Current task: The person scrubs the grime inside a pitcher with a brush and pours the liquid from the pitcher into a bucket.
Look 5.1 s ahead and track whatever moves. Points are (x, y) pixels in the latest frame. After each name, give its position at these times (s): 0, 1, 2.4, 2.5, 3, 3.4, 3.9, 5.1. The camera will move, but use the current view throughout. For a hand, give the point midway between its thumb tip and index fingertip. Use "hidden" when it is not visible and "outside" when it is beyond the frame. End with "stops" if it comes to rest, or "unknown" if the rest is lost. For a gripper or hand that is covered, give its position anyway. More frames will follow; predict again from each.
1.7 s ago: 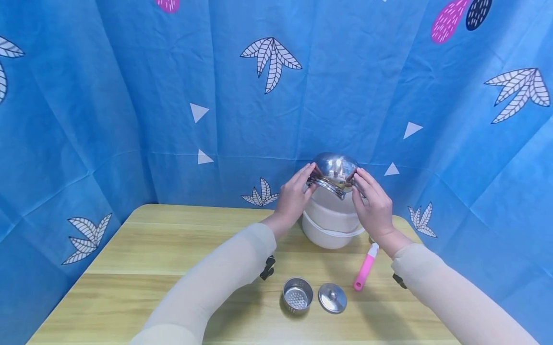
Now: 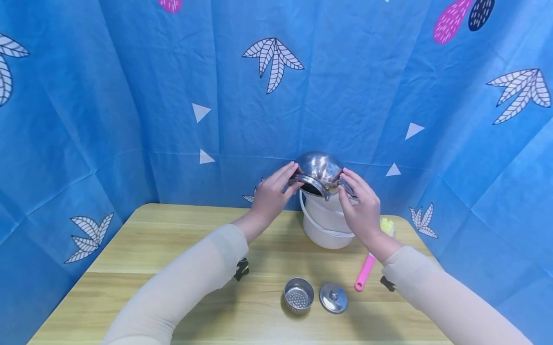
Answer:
stainless steel teapot pitcher: (317, 174) (293, 181) (260, 196) (258, 199) (247, 208) (240, 216) (233, 225) (226, 243)
left hand: (296, 176) (272, 183) (241, 197) (239, 199) (227, 209) (221, 215) (213, 223) (208, 235)
right hand: (338, 181) (312, 188) (280, 202) (277, 204) (266, 211) (260, 217) (251, 224) (244, 239)

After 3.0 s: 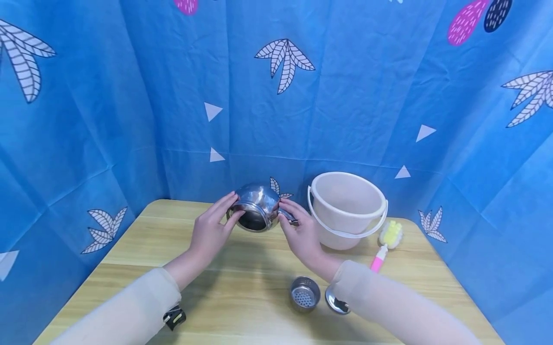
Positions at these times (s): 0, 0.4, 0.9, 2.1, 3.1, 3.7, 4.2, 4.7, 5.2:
stainless steel teapot pitcher: (257, 206) (249, 214) (242, 222) (235, 240) (233, 245) (231, 248) stops
left hand: (237, 207) (231, 213) (224, 220) (217, 232) (218, 234) (218, 235) (219, 234) (218, 230) (218, 229)
right hand: (275, 210) (269, 215) (260, 222) (253, 236) (251, 243) stops

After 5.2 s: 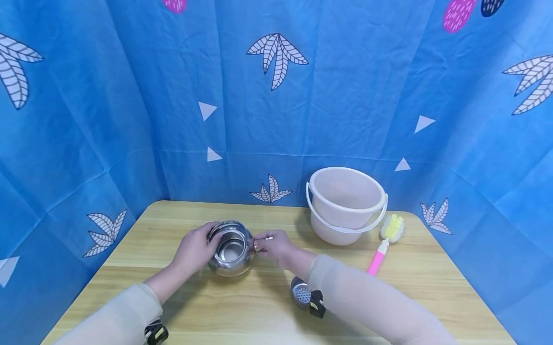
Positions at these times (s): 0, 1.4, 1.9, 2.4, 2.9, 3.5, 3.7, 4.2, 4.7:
right hand: (250, 244) (254, 242) (255, 239) (255, 239) (256, 238) (260, 234) (262, 235) (275, 237) (292, 237)

